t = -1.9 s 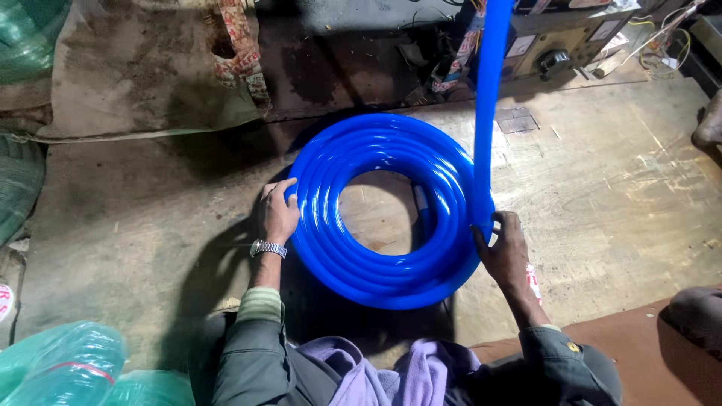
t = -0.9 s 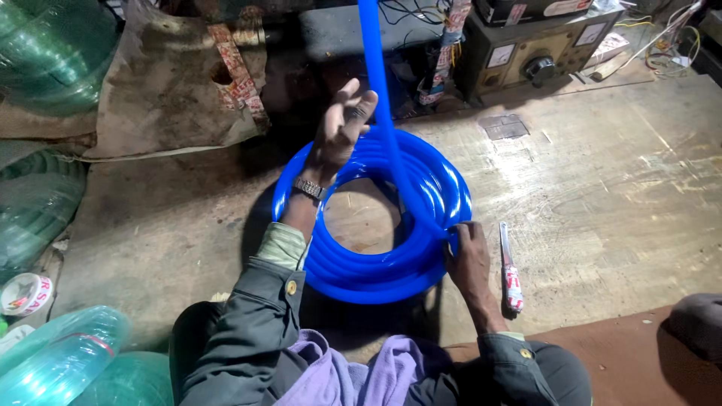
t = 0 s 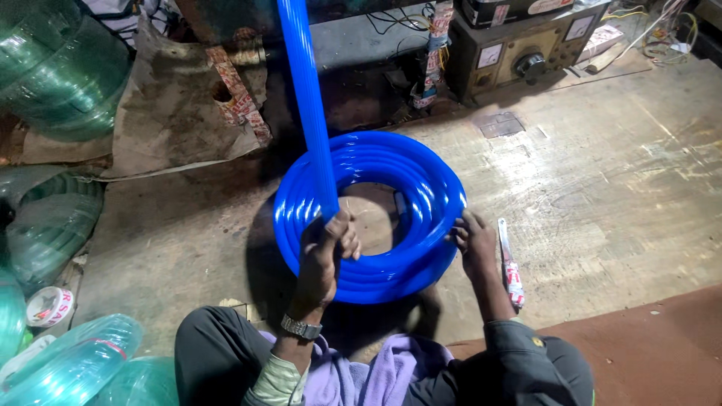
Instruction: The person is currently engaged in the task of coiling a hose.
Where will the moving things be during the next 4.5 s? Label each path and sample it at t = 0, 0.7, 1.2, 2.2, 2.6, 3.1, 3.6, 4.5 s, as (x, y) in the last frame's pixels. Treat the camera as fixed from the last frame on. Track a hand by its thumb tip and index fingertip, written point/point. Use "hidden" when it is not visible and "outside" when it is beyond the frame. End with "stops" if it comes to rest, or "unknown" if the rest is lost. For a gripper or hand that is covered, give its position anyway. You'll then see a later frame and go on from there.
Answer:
blue hose: (370, 173) (368, 172) (369, 171) (365, 171) (366, 171) (367, 171) (361, 171) (352, 172)
left hand: (342, 214)/(357, 219) (352, 226)/(352, 253) (333, 221)/(341, 242) (316, 227)/(325, 227) (317, 228)/(324, 226) (324, 236)/(325, 232) (288, 194)/(274, 194) (291, 211)/(289, 223)
right hand: (459, 211)/(459, 208) (448, 211)/(462, 212) (439, 224)/(455, 214) (389, 275)/(385, 256) (393, 273)/(385, 260) (394, 284)/(394, 271) (393, 284)/(392, 272) (385, 282)/(387, 268)

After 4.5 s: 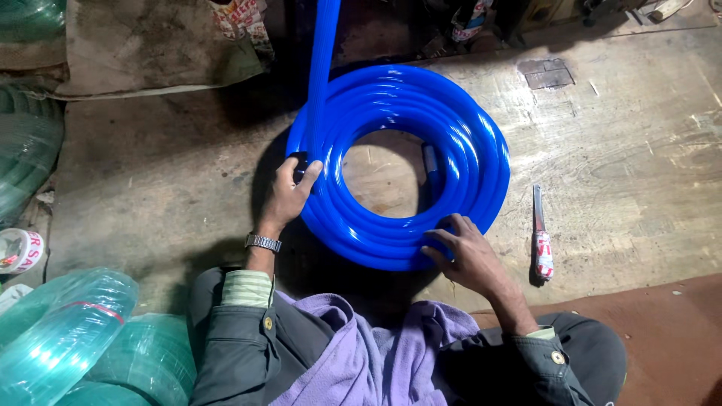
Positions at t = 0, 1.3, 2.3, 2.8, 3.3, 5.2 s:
left hand: (317, 165)/(310, 177) (315, 151)/(301, 147) (316, 157)/(300, 145) (314, 163)/(300, 145) (314, 165)/(299, 140) (311, 152)/(312, 132)
right hand: (424, 253)/(425, 238) (387, 260)/(388, 250) (359, 252)/(358, 239) (353, 255)/(355, 234) (330, 250)/(324, 211) outside

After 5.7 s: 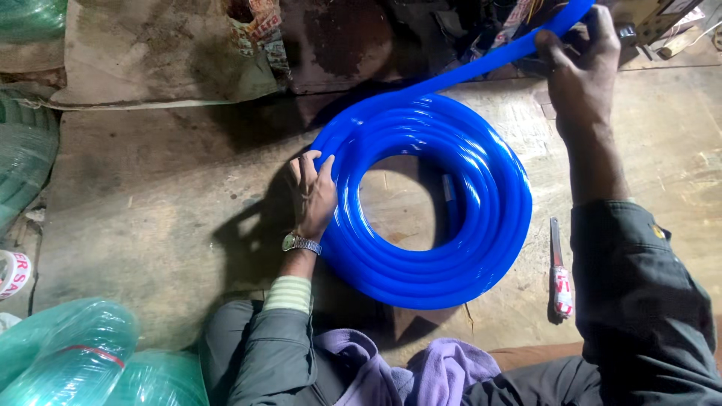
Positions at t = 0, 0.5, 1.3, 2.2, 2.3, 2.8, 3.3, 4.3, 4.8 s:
left hand: (324, 177)/(332, 157) (330, 176)/(334, 158) (327, 178)/(332, 157) (326, 178)/(331, 155) (325, 178)/(331, 156) (311, 168)/(320, 145) (333, 177)/(337, 159) (325, 180)/(331, 160) (311, 175)/(317, 150)
right hand: (536, 38)/(557, 25) (504, 62)/(525, 55) (518, 71)/(537, 74) (486, 103)/(514, 100) (485, 103)/(514, 100) (485, 116)/(512, 109) (532, 83)/(540, 67) (517, 133)/(543, 130) (519, 143)/(543, 140)

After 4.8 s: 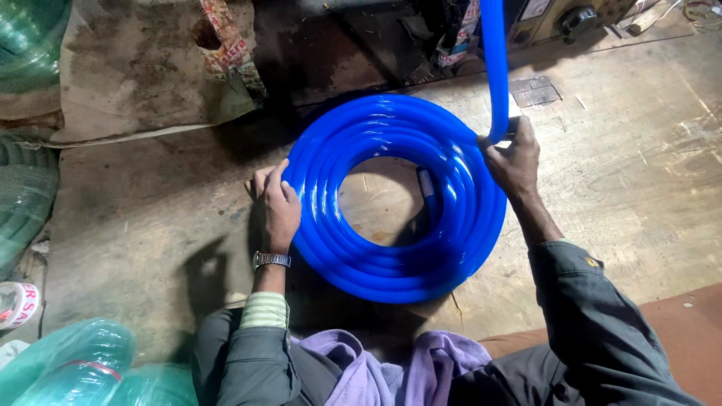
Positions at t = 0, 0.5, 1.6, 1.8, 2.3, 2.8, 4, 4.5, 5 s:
blue hose: (390, 148) (395, 150) (423, 154) (425, 158) (419, 155) (410, 151) (403, 150) stops
left hand: (284, 186)/(288, 162) (311, 160)/(316, 142) (458, 22)/outside (440, 54)/(476, 33) (419, 108)/(430, 124) (417, 163)/(404, 210) (402, 194)/(398, 220) (399, 200)/(397, 225) (393, 203)/(393, 227)
right hand: (479, 135)/(502, 129) (485, 134)/(504, 103) (466, 206)/(477, 184) (466, 212)/(475, 189) (476, 209)/(494, 180) (483, 183)/(479, 183) (475, 199)/(484, 187) stops

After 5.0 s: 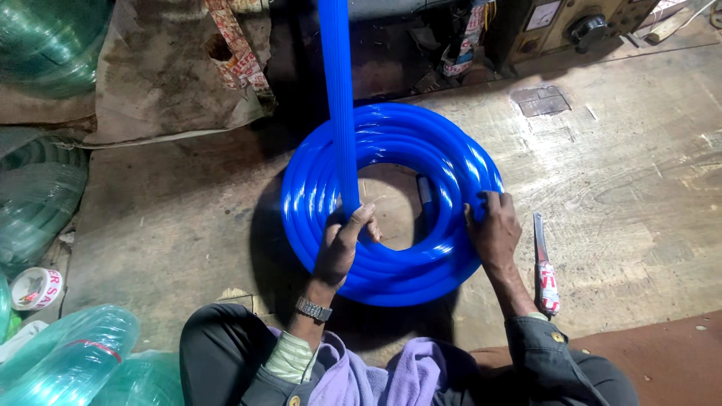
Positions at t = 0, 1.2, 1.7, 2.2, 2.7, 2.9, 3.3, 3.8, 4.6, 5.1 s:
blue hose: (391, 155) (387, 155) (388, 154) (384, 153) (380, 152) stops
left hand: (372, 203)/(372, 227) (348, 218)/(345, 215) (344, 228)/(340, 214) (299, 176)/(294, 180) (308, 183)/(311, 180) (309, 185)/(310, 178) (313, 184)/(313, 188) (312, 186)/(313, 193) (311, 186)/(294, 175) (311, 184)/(300, 175)
right hand: (466, 207)/(480, 195) (419, 268)/(416, 255) (420, 273)/(419, 260) (419, 273)/(420, 261) (419, 275)/(421, 266) (415, 276)/(414, 262) (389, 281)/(390, 272) (420, 259)/(430, 258) (369, 279)/(366, 267) (370, 279)/(367, 269)

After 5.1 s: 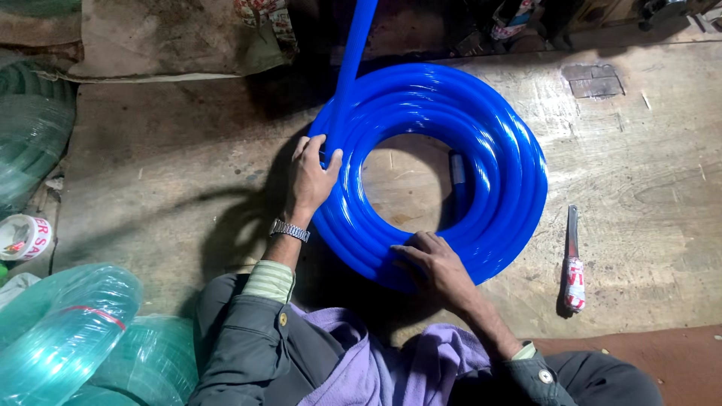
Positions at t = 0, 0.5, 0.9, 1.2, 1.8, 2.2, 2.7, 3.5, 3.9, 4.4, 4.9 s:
left hand: (339, 151)/(325, 138) (342, 153)/(328, 134) (338, 158)/(327, 141) (339, 159)/(329, 125) (336, 159)/(343, 138) (339, 158)/(340, 138) (333, 158)/(344, 143) stops
right hand: (398, 262)/(395, 251) (437, 258)/(446, 256) (427, 212)/(430, 209) (431, 80)/(440, 53) outside outside (539, 11)/outside (499, 60)/(520, 46) (492, 66)/(525, 58) (490, 82)/(524, 76) (492, 96)/(524, 91)

